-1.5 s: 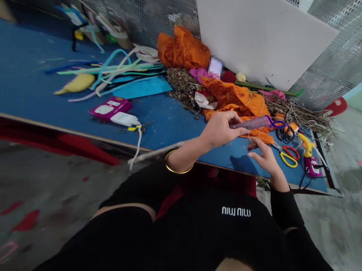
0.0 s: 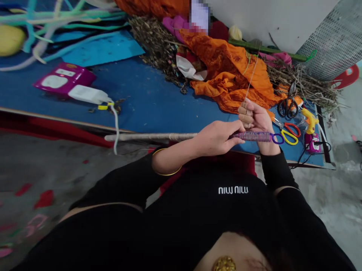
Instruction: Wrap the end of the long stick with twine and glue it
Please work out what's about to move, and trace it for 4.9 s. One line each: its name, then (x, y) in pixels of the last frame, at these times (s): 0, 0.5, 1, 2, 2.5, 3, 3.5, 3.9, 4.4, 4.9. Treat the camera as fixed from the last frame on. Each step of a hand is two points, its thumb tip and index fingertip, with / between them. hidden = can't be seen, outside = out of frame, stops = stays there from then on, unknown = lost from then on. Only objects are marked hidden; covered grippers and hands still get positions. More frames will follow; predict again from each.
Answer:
long stick with purple wrapped end and loop: (241, 135) (238, 137) (235, 135) (242, 120) (243, 121) (245, 123) (251, 117) (247, 113) (241, 117) (233, 120)
thin twine: (248, 92) (251, 89) (260, 97) (269, 106) (272, 106) (273, 106) (273, 99) (267, 90) (263, 92) (261, 93)
left hand: (242, 141)/(242, 137) (242, 141)/(244, 137) (242, 139)/(244, 135) (245, 123)/(248, 114) (247, 126)/(246, 119) (249, 128)/(250, 124) (252, 125)/(247, 122) (252, 115)/(239, 118) (250, 113)/(234, 118) (244, 108)/(236, 118)
right hand: (241, 96)/(251, 109) (236, 105)/(242, 120) (243, 126)/(248, 137) (256, 149)/(249, 157) (256, 143)/(250, 153) (250, 144)/(247, 153) (247, 135)/(245, 143) (242, 134)/(241, 140) (240, 133)/(240, 140) (239, 131)/(239, 139)

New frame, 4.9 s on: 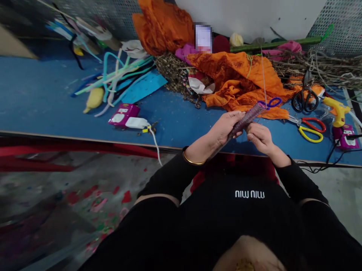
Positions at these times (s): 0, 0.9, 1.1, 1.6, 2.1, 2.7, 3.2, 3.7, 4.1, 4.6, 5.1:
long stick with purple wrapped end and loop: (241, 124) (239, 114) (228, 108) (225, 103) (244, 110) (243, 114) (238, 120) (237, 118) (231, 113) (230, 115) (230, 116)
thin twine: (265, 92) (255, 99) (261, 96) (260, 97) (266, 76) (266, 77) (264, 77) (264, 95) (261, 98) stops
left hand: (250, 111)/(244, 121) (245, 113)/(238, 122) (234, 107)/(226, 114) (228, 105)/(222, 110) (240, 115)/(240, 113) (251, 118)/(242, 118) (246, 113)/(237, 120) (246, 110)/(235, 118) (235, 111)/(232, 113) (237, 121)/(236, 114) (237, 119)/(236, 114)
right hand: (248, 135)/(249, 143) (252, 135)/(251, 139) (259, 123)/(263, 126) (269, 103)/(273, 87) (239, 108)/(245, 110) (242, 112)/(245, 113) (243, 115)/(244, 115) (244, 122)/(244, 115) (302, 132)/(302, 126) (311, 131)/(313, 125) (309, 129)/(319, 113)

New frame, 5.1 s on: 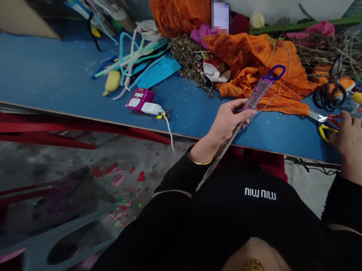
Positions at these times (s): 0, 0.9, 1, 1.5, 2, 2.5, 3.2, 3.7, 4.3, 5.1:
long stick with purple wrapped end and loop: (248, 107) (245, 106) (245, 107) (246, 109) (247, 106) (248, 112) (249, 116) (250, 117) (246, 112) (254, 109)
scissors with red and yellow handles: (325, 123) (269, 139) (269, 137) (272, 135) (272, 130) (273, 125) (279, 121) (281, 122) (297, 118) (302, 119)
left hand: (256, 111)/(254, 105) (252, 89)/(253, 92) (254, 91)/(253, 93) (255, 91)/(256, 93) (252, 91)/(255, 93) (248, 90)/(258, 97) (254, 104)/(258, 103) (252, 108)/(257, 106) (253, 97)/(254, 100) (265, 116)/(265, 109)
right hand: (329, 128)/(343, 111) (254, 152)/(261, 129) (254, 150)/(262, 127) (258, 144)/(269, 125) (262, 140)/(274, 122) (264, 134)/(272, 115) (270, 129)/(276, 112) (276, 128)/(280, 111) (287, 124)/(299, 108) (300, 121)/(303, 116)

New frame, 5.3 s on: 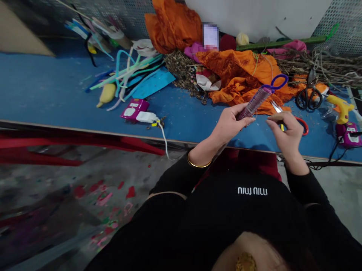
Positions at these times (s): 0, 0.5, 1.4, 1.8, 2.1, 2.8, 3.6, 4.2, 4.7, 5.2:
thin twine: (261, 105) (261, 105) (257, 107) (259, 102) (269, 72) stops
yellow hot glue gun: (342, 106) (342, 106) (342, 106) (342, 106) (341, 105) (348, 91) (286, 122) (282, 124) (278, 125) (276, 126)
left hand: (256, 119)/(257, 114) (251, 115)/(258, 108) (250, 109)/(252, 105) (245, 107)/(247, 104) (246, 109)/(247, 106) (246, 110)/(249, 106) (252, 117)/(254, 108) stops
right hand: (268, 119)/(268, 121) (254, 110)/(256, 114) (254, 107)/(257, 115) (259, 109)/(258, 117) (334, 107)/(353, 108) (343, 103)/(359, 96) (276, 127)/(278, 133) (272, 131)/(275, 127) (272, 132)/(272, 124) (270, 134)/(271, 123)

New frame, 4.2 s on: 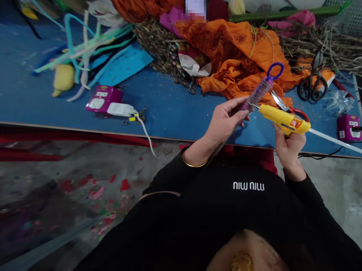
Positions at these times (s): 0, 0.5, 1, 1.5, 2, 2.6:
yellow hot glue gun: (285, 121) (281, 123) (279, 125) (280, 126) (281, 127) (283, 125)

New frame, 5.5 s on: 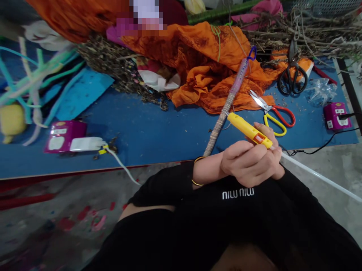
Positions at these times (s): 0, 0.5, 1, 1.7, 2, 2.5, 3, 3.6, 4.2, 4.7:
long stick with purple wrapped end and loop: (226, 110) (226, 110) (226, 110) (225, 120) (227, 104) (230, 109) (231, 115) (233, 113) (234, 115) (235, 116)
yellow hot glue gun: hidden hidden (265, 124) (284, 111) (289, 111) (282, 117) (280, 122) (283, 124) (273, 128) (269, 130)

